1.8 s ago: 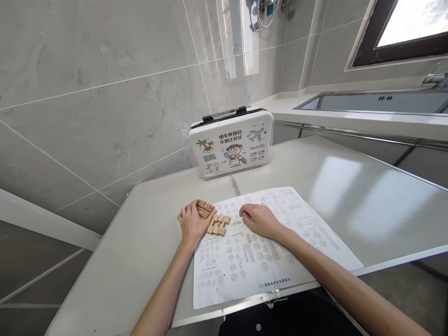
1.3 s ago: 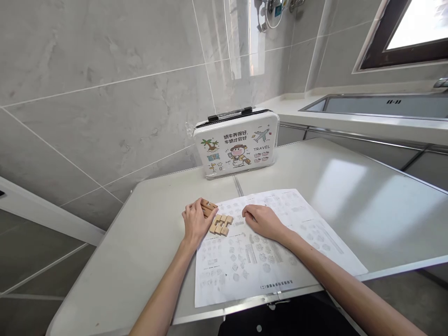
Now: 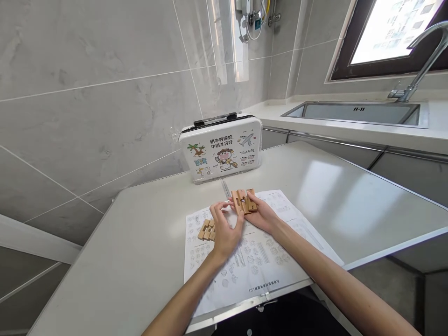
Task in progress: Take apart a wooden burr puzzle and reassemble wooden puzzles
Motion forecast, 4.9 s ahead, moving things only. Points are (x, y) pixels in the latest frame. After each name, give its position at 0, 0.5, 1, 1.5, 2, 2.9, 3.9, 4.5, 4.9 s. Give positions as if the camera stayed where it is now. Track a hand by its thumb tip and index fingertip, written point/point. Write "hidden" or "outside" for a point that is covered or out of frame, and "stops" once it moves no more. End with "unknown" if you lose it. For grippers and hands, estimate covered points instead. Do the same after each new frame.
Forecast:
dark wooden burr puzzle: (244, 202) (242, 201) (242, 203) (244, 206) (238, 210) (241, 210) (233, 207) stops
left hand: (240, 213)/(230, 205) (243, 211)/(233, 216) (236, 207)/(231, 207) (227, 204)/(230, 206) (230, 205)/(233, 201) (233, 207)/(236, 200) (224, 203)/(226, 198) (232, 208)/(235, 201) (229, 208)/(231, 200)
right hand: (246, 193)/(236, 195) (248, 189)/(232, 193) (245, 192)/(234, 195) (240, 197)/(241, 211) (235, 209)/(239, 222) (238, 209)/(241, 223) (236, 211)/(239, 229) (234, 208)/(240, 223) (232, 211)/(239, 227)

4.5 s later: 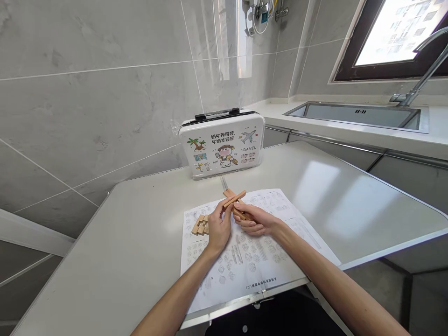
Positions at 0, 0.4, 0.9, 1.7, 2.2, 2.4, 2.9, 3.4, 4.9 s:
dark wooden burr puzzle: (235, 203) (232, 202) (233, 203) (227, 198) (230, 200) (231, 200) (234, 197) (231, 198) (223, 211)
left hand: (232, 205)/(234, 198) (229, 205)/(230, 197) (229, 205)/(231, 197) (222, 198)/(223, 193) (228, 200)/(230, 196) (226, 201)/(229, 198) (223, 200)/(228, 197) (223, 200)/(226, 199) (219, 201)/(226, 197)
right hand: (234, 205)/(239, 220) (231, 207)/(238, 224) (233, 208)/(238, 224) (236, 201)/(238, 223) (263, 183)/(264, 196) (262, 182)/(260, 188) (247, 191)/(248, 200) (243, 194)/(245, 200) (230, 208)/(233, 208)

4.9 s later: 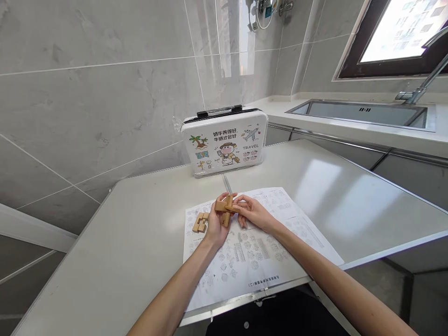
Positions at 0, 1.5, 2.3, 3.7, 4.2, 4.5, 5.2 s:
dark wooden burr puzzle: (225, 208) (250, 181) (271, 182) stops
light wooden burr puzzle: (202, 222) (202, 222) (202, 222) (208, 220) (209, 221) (228, 221) (223, 220)
left hand: (221, 199)/(228, 194) (213, 198)/(225, 196) (216, 199)/(226, 197) (221, 231)/(221, 211) (216, 237)/(217, 211) (238, 235)/(232, 209) (223, 235)/(218, 210)
right hand: (232, 206)/(235, 206) (251, 187)/(249, 190) (265, 182)/(267, 185) (238, 199)/(242, 202) (238, 200)/(239, 205) (237, 202)/(239, 205) (230, 234)/(226, 212)

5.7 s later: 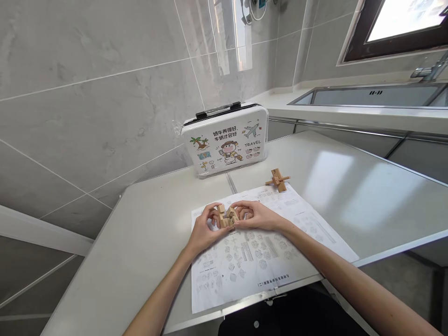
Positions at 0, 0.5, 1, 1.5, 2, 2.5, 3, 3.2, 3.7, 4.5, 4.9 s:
light wooden burr puzzle: (227, 217) (227, 219) (228, 218) (225, 216) (224, 215) (225, 215) (213, 208) (215, 208) (219, 209) (223, 211) (225, 213)
left hand: (232, 227)/(222, 206) (232, 226)/(226, 209) (233, 226)/(228, 211) (239, 229)/(225, 210) (235, 226)/(224, 209) (235, 226)/(224, 210) (222, 212)/(213, 203) (223, 212)/(214, 203) (226, 213)/(215, 203) (232, 219)/(219, 201) (235, 223)/(225, 202)
right hand: (235, 228)/(229, 211) (233, 227)/(230, 210) (230, 227)/(231, 212) (232, 211)/(230, 211) (231, 212)/(230, 211) (231, 211)/(230, 212) (230, 230)/(234, 219) (229, 233)/(235, 224) (232, 220)/(234, 217) (234, 212)/(230, 208) (234, 214)/(228, 209)

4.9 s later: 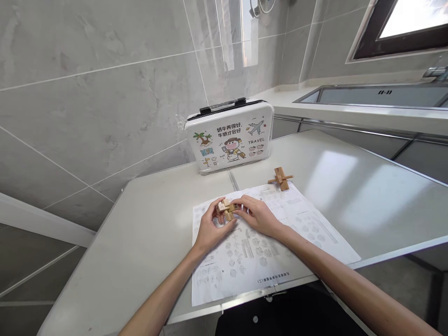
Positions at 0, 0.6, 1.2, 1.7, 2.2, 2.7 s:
light wooden burr puzzle: (226, 209) (228, 211) (225, 209) (227, 210) (253, 182) (262, 182)
right hand: (236, 210)/(230, 206) (235, 212)/(229, 207) (234, 207)/(233, 208) (234, 207)/(242, 221) (253, 184)/(255, 192) (261, 181)/(264, 188)

